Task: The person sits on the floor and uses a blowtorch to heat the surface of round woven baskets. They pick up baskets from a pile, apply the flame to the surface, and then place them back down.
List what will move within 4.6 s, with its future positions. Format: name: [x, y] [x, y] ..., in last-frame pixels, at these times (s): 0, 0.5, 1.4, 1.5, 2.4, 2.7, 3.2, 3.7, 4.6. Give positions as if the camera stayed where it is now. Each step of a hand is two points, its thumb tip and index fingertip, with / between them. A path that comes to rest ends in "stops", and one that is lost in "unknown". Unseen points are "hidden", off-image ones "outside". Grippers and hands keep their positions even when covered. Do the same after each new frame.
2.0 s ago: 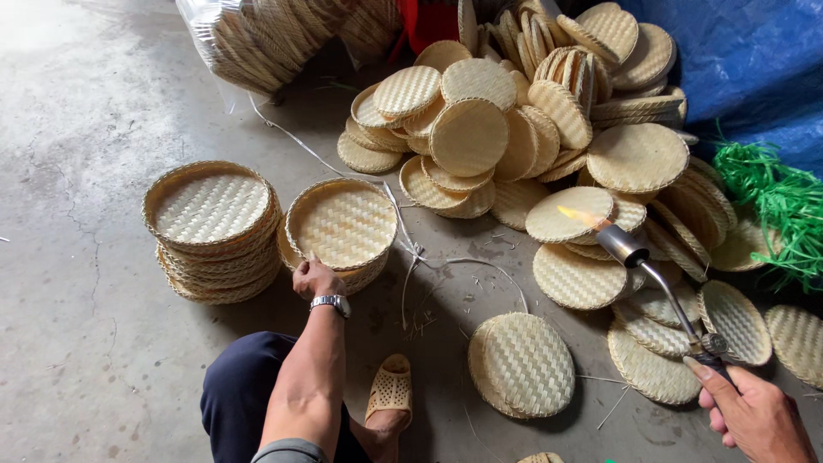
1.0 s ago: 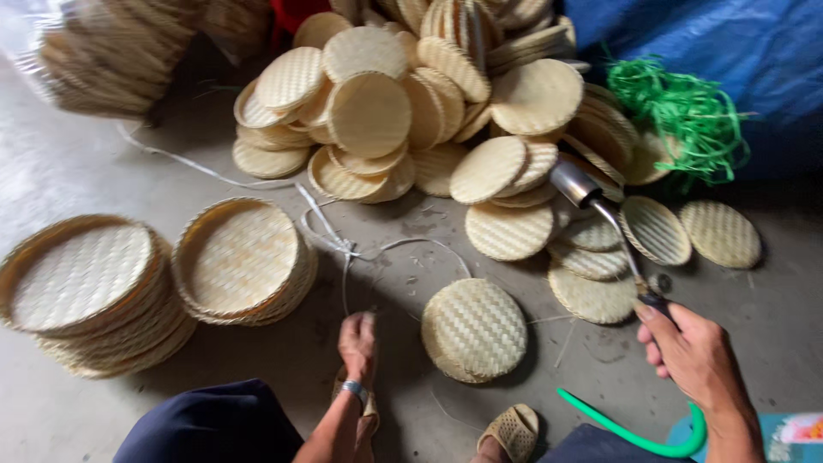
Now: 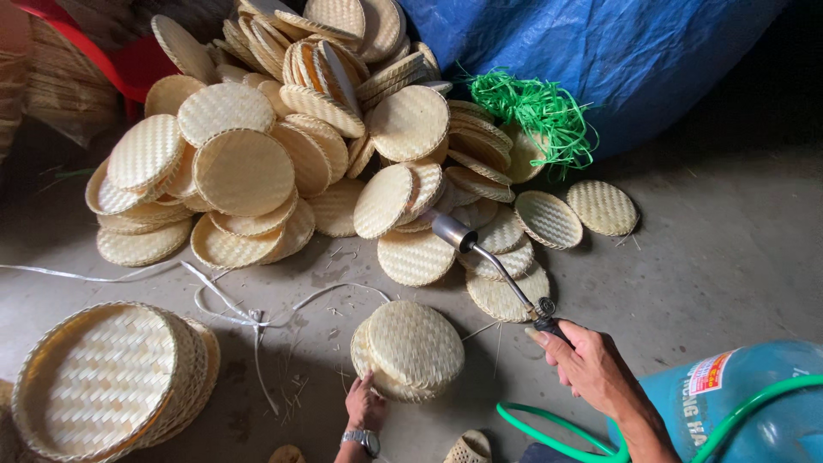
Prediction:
gas blowtorch with green hose: [509, 280] [480, 299] [415, 290] [415, 293] [435, 301] [425, 344] [393, 347] [438, 289] [422, 260]
round woven basket: [415, 343] [302, 298] [264, 316] [257, 320] [235, 288] [227, 275] [245, 291] [236, 286] [253, 292]
left hand: [366, 361]/[373, 359] [287, 324]/[281, 303] [226, 310]/[228, 291] [212, 312]/[218, 291] [148, 315]/[162, 308] [151, 322]/[162, 309] [177, 316]/[189, 300] [156, 312]/[166, 298] [182, 306]/[198, 288]
right hand: [538, 336]/[545, 354] [512, 346]/[526, 363] [451, 332]/[461, 345] [457, 331]/[461, 342] [480, 345]/[500, 365] [470, 377]/[487, 393] [436, 374]/[450, 388] [477, 323]/[497, 350] [456, 294]/[475, 321]

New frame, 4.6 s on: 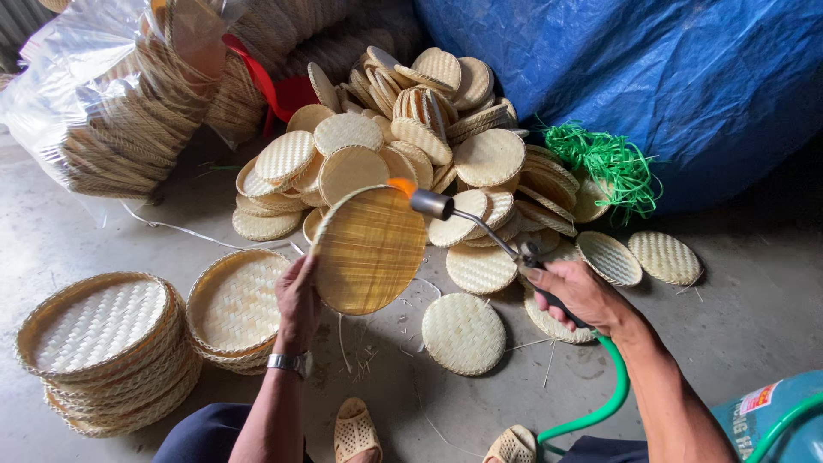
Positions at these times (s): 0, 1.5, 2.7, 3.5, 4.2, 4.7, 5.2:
gas blowtorch with green hose: [503, 246] [467, 224] [516, 228] [455, 296] [445, 325] [468, 297] [483, 286]
round woven basket: [369, 250] [361, 242] [462, 328] [386, 240] [323, 221] [328, 225] [343, 216]
left hand: [309, 259]/[319, 250] [386, 311]/[391, 291] [381, 303]/[390, 288] [343, 283]/[347, 270] [309, 280]/[306, 269] [304, 277]/[308, 275] [303, 253]/[308, 255]
right hand: [529, 275]/[541, 304] [492, 253]/[510, 274] [526, 295]/[532, 290] [488, 339]/[508, 349] [478, 354]/[495, 359] [503, 331]/[521, 343] [513, 322]/[527, 335]

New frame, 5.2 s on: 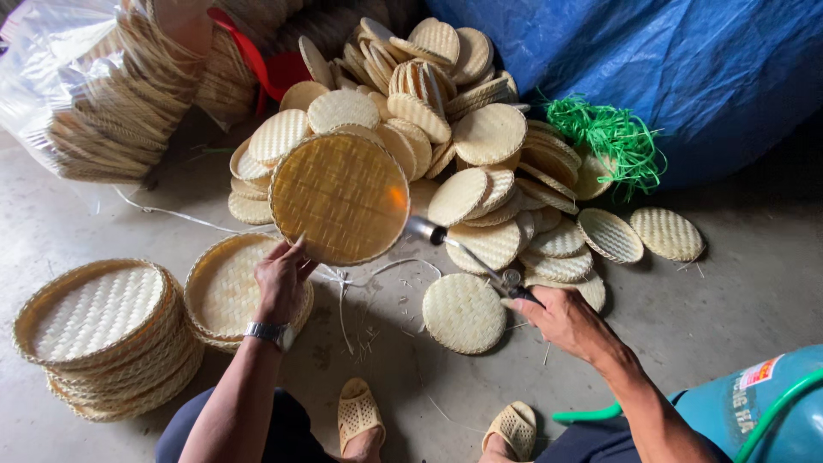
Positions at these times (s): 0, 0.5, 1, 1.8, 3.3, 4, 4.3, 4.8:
gas blowtorch with green hose: [484, 266] [478, 269] [496, 247] [487, 250] [481, 211] [472, 277] [476, 257] [458, 275]
round woven basket: [339, 198] [353, 202] [366, 218] [394, 240] [438, 270] [397, 247] [379, 242] [385, 240]
left hand: [301, 237]/[306, 238] [308, 244]/[308, 230] [317, 249]/[319, 236] [348, 263]/[336, 235] [453, 317]/[452, 304] [364, 265]/[367, 248] [340, 246]/[353, 248] [337, 254]/[349, 249]
right hand: [514, 302]/[528, 315] [511, 303]/[531, 320] [522, 280]/[542, 300] [513, 288]/[529, 309] [481, 262]/[493, 273] [504, 319]/[519, 341] [503, 299]/[519, 320] [486, 310]/[503, 331]

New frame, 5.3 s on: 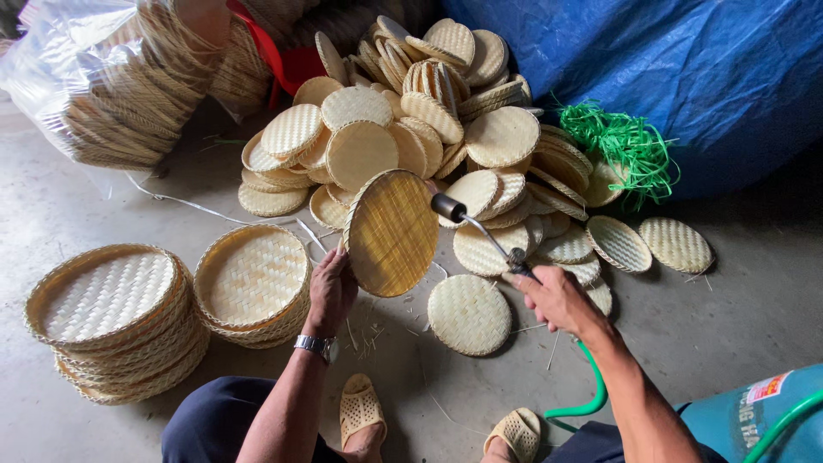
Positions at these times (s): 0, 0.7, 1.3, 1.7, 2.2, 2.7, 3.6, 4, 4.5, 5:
gas blowtorch with green hose: [495, 244] [476, 286] [470, 274] [506, 202] [517, 247] [490, 303] [470, 269] [494, 293] [493, 235] [552, 248]
round woven basket: [391, 233] [369, 221] [381, 223] [385, 230] [366, 214] [362, 210] [380, 238] [359, 235] [386, 287] [276, 224]
left hand: [342, 249]/[349, 246] [318, 248]/[328, 235] [322, 244]/[329, 238] [319, 246]/[328, 237] [302, 244]/[315, 233] [301, 241]/[310, 229] [339, 237]/[347, 228] [318, 237]/[326, 227] [365, 253]/[376, 247] [303, 257]/[304, 256]
right hand: [511, 277]/[529, 299] [517, 324]/[516, 331] [512, 307]/[524, 315] [537, 233]/[558, 253] [555, 283]/[577, 306] [536, 335]/[552, 349] [512, 296]/[532, 306] [536, 325]/[561, 339] [524, 271]/[537, 286] [588, 294]/[603, 313]

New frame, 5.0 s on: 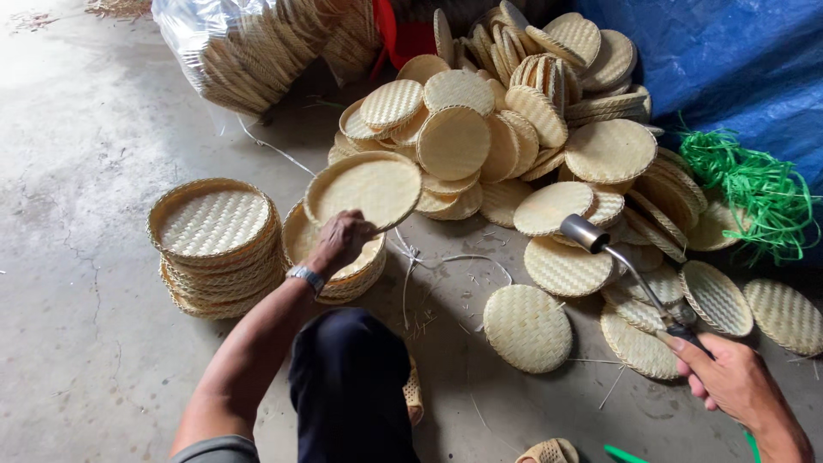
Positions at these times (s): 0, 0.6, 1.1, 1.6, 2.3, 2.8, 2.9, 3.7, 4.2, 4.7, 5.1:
gas blowtorch with green hose: [643, 284] [680, 281] [674, 279] [705, 287] [693, 309] [626, 304] [642, 293] [595, 292] [580, 279] [544, 291] [577, 288]
round woven basket: [364, 192] [335, 230] [324, 235] stops
round woven basket: [527, 328] [527, 328] [527, 328] [527, 328] [530, 318] [536, 260] [530, 242] [465, 164] [452, 160] [452, 157] [442, 154]
left hand: [381, 229]/[382, 228] [350, 271]/[354, 270] [372, 267]/[373, 245] [486, 315]/[482, 318] [500, 311]/[498, 310] [496, 243]/[500, 234] [483, 216]/[490, 215] [389, 161]/[403, 159] [381, 162]/[396, 160] [379, 158]/[395, 156] [370, 155]/[388, 149]
right hand: [674, 344]/[687, 369] [709, 343]/[715, 364] [695, 337]/[701, 362] [709, 345]/[703, 374] [700, 372]/[691, 390] [653, 355]/[652, 372] [656, 350]/[655, 369] [615, 355]/[616, 378] [602, 333]/[597, 346] [571, 344]/[572, 360] [600, 351]/[601, 375]

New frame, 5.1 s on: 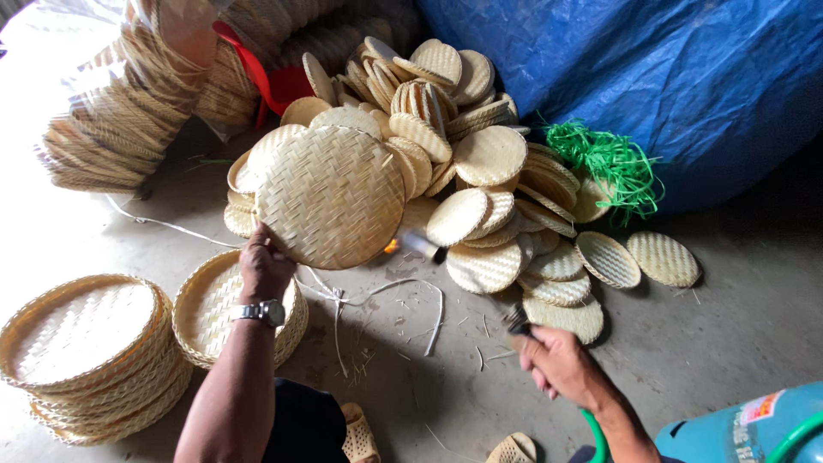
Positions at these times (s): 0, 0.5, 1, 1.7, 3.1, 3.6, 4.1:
gas blowtorch with green hose: [486, 291] [499, 294] [514, 269] [491, 256] [509, 271] [531, 265] [530, 275]
round woven basket: [331, 197] [333, 215] [346, 246] [369, 245] [373, 238] [372, 245] [368, 238]
left hand: [260, 212]/[278, 201] [252, 219]/[265, 212] [273, 223]/[289, 221] [313, 225]/[327, 230] [342, 241]/[340, 237] [305, 233]/[317, 223] [293, 225]/[310, 218]
right hand: [519, 344]/[526, 365] [538, 334]/[550, 361] [551, 308]/[561, 334] [520, 297]/[531, 317] [547, 311]/[556, 330] [557, 314]/[556, 325] [563, 323]/[567, 340]

